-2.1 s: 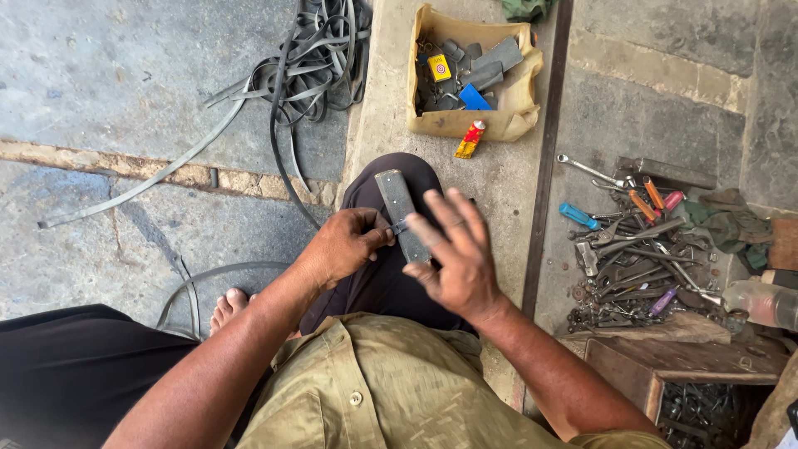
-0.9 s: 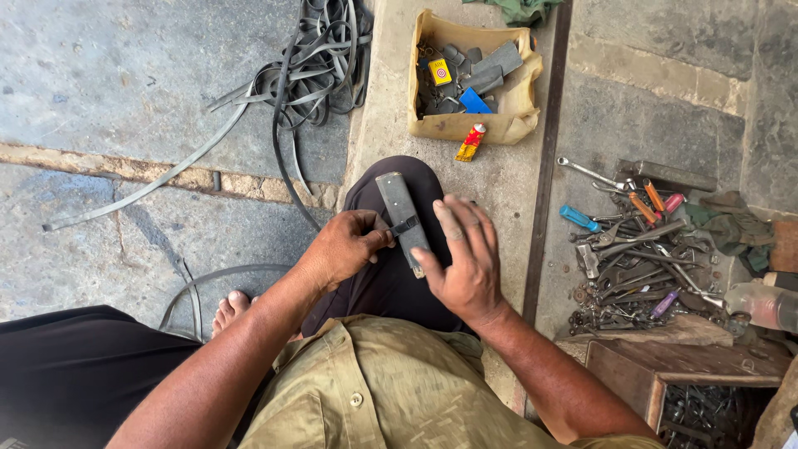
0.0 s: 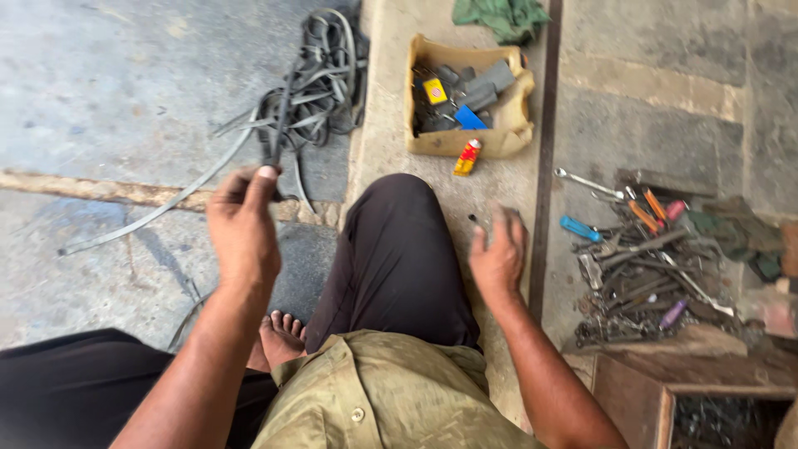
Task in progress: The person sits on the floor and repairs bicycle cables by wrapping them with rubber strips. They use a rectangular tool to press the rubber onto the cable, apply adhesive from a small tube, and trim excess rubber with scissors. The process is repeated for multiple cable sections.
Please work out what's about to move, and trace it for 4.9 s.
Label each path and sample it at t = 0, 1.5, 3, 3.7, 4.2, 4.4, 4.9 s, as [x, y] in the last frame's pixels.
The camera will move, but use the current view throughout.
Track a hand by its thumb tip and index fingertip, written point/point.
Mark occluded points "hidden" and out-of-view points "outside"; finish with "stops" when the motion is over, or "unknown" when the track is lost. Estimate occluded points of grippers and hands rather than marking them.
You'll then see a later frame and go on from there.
long grey rubber strip: [193, 312] outside outside outside outside outside outside
left hand: [269, 173]/[276, 171] [272, 143]/[279, 137] [288, 137]/[290, 127] [274, 129]/[279, 119] [268, 131]/[278, 130] stops
right hand: [481, 233]/[498, 205] [307, 270]/[297, 207] [306, 248]/[302, 199] [297, 260]/[290, 185] [298, 253]/[286, 196] [294, 247]/[291, 197] [292, 242]/[292, 200]

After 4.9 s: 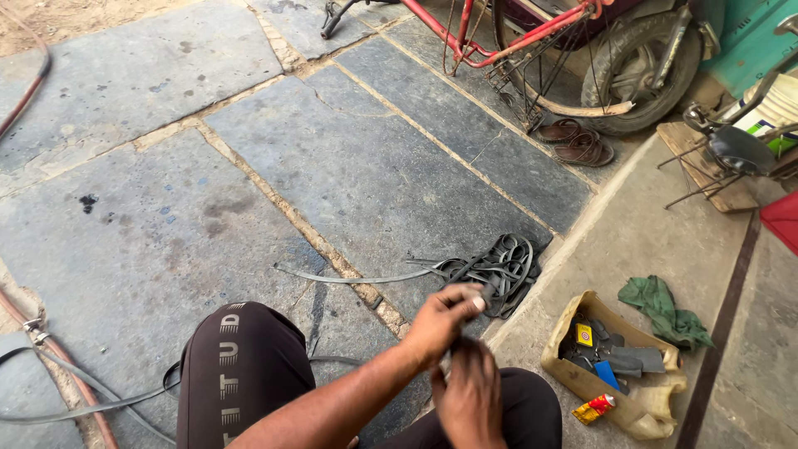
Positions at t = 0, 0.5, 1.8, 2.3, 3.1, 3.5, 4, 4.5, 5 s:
long grey rubber strip: [131, 400] [132, 400] [137, 397] [135, 398] [325, 357] stops
left hand: [476, 297]/[480, 296] [472, 293]/[474, 291] [471, 291]/[477, 288] [472, 291]/[479, 284] [468, 296]/[473, 299] [462, 299]/[467, 310] stops
right hand: [428, 373]/[452, 345] [416, 388]/[445, 332] [470, 369]/[475, 375] [459, 377]/[459, 372] [471, 368]/[483, 379] [470, 362]/[483, 383] [460, 375]/[459, 376] [458, 368]/[460, 380] [465, 367]/[474, 373]

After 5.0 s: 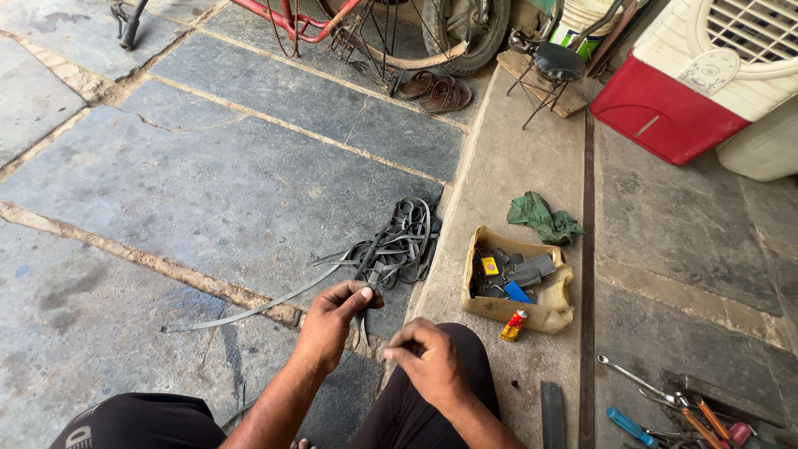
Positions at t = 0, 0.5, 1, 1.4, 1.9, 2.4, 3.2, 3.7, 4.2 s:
long grey rubber strip: [239, 414] [239, 415] [394, 298] [397, 301] [398, 306] [389, 302] [385, 312] stops
left hand: [368, 291]/[376, 297] [372, 294]/[379, 300] [382, 307]/[380, 306] [383, 311]/[380, 306] [385, 316]/[382, 311] [370, 307]/[371, 302] [374, 319]/[383, 312] [376, 319]/[384, 313] [378, 327]/[382, 320]
right hand: [388, 347]/[399, 348] [397, 333]/[404, 347] [396, 314]/[388, 309] [397, 315]/[389, 302] [397, 319]/[395, 307] [413, 302]/[412, 292] [393, 311]/[399, 306] [392, 313]/[398, 307] [387, 315]/[403, 298]

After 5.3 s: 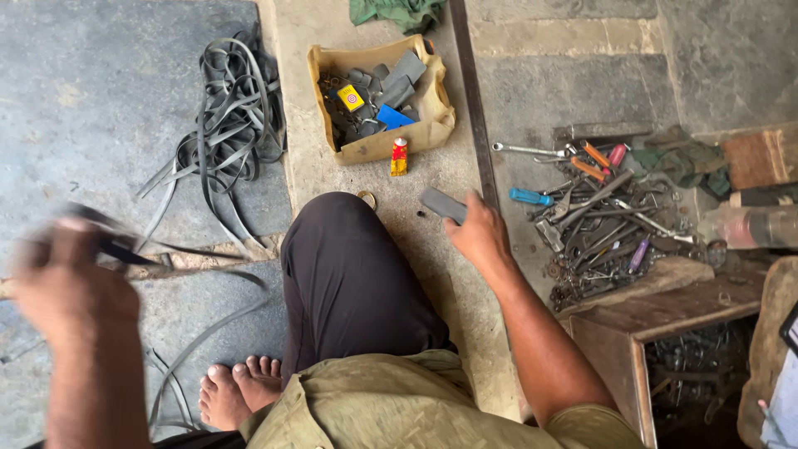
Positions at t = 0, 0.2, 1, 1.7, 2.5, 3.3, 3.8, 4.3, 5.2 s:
flat grey rectangular tool: [444, 206] [364, 171] [330, 180] hidden hidden hidden hidden hidden hidden
long grey rubber strip: [231, 314] [180, 324] [322, 169] [175, 360] [185, 348] [190, 342] [187, 345] stops
brass-handled scissors: [367, 200] [367, 200] [382, 207] [392, 213] [349, 153] [346, 145] [336, 152] [340, 149] [330, 159]
left hand: [87, 224]/[85, 221] [173, 193]/[174, 187] [320, 160]/[319, 153] [322, 156]/[325, 155] [326, 169]/[329, 156] [333, 174]/[323, 154] stops
right hand: [445, 219]/[463, 203] [377, 188]/[385, 161] [370, 183]/[372, 173] [403, 215]/[400, 208] [361, 187]/[370, 165] [353, 179]/[367, 174] [353, 185]/[369, 180] [353, 176]/[368, 169] [357, 187]/[367, 173]

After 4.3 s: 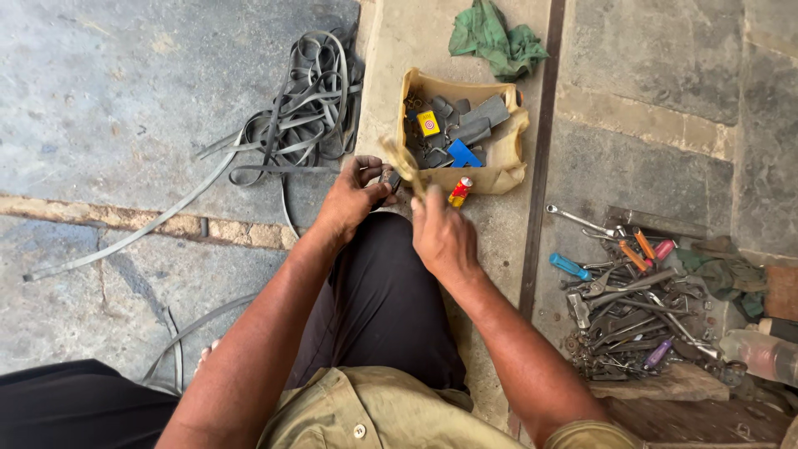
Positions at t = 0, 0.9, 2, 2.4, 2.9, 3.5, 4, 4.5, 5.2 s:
flat grey rectangular tool: hidden hidden hidden hidden hidden [406, 186] [425, 195] hidden hidden
long grey rubber strip: [206, 317] [205, 319] [205, 318] [204, 318] [204, 318] [211, 316] [346, 166] [214, 308] [44, 364]
brass-handled scissors: [405, 168] [391, 173] [393, 172] [399, 162] [396, 170] [404, 161] [408, 165] [464, 301] hidden
left hand: [387, 186]/[381, 166] [389, 187]/[382, 163] [382, 187]/[378, 163] [383, 190]/[381, 166] [388, 188]/[384, 167] [382, 180]/[377, 161] [327, 164]/[326, 169] [246, 212]/[251, 204] outside
right hand: [414, 200]/[429, 197] [412, 209]/[425, 199] [414, 207]/[425, 199] [413, 204]/[427, 188] [414, 211]/[424, 200] [404, 196]/[417, 176] [415, 205]/[433, 183] [472, 307]/[483, 291] [234, 270]/[252, 260]

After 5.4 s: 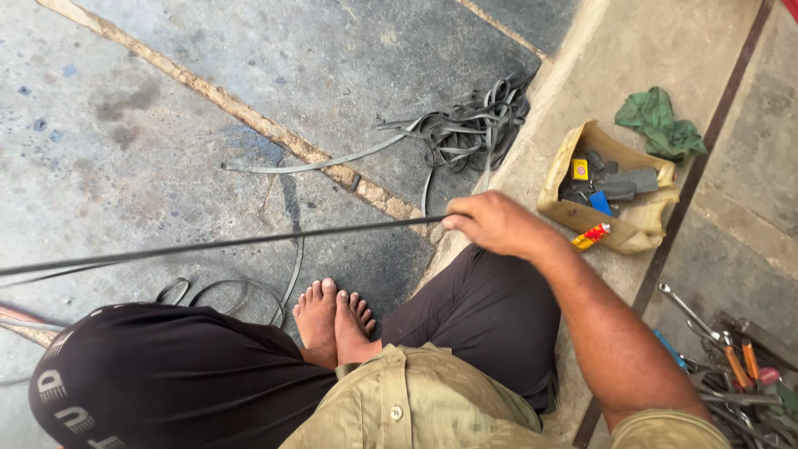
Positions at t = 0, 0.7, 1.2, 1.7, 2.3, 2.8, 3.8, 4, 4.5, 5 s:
long grey rubber strip: [224, 243] [258, 235] [243, 264] [276, 283] [307, 298] [188, 281] [169, 277] [155, 281] [175, 287] [180, 287]
long dark rubber strip: [429, 181] [429, 181] [429, 181] [429, 181] [429, 181] [429, 181] [413, 162] [427, 131] hidden hidden
left hand: [209, 251]/[203, 229] [198, 237]/[188, 242] [318, 307]/[315, 284] [293, 302]/[287, 265] [256, 321]/[252, 305] [336, 298]/[331, 298] [345, 267]/[342, 273] [354, 272]/[349, 276] [356, 276]/[348, 279] [357, 256]/[349, 257]
right hand: [443, 226]/[448, 223] [335, 244]/[353, 252] [387, 247]/[400, 245] [292, 293]/[298, 288] [381, 283]/[377, 281] [386, 235]/[393, 231] [393, 203]/[391, 200] [437, 121]/[439, 117] unknown

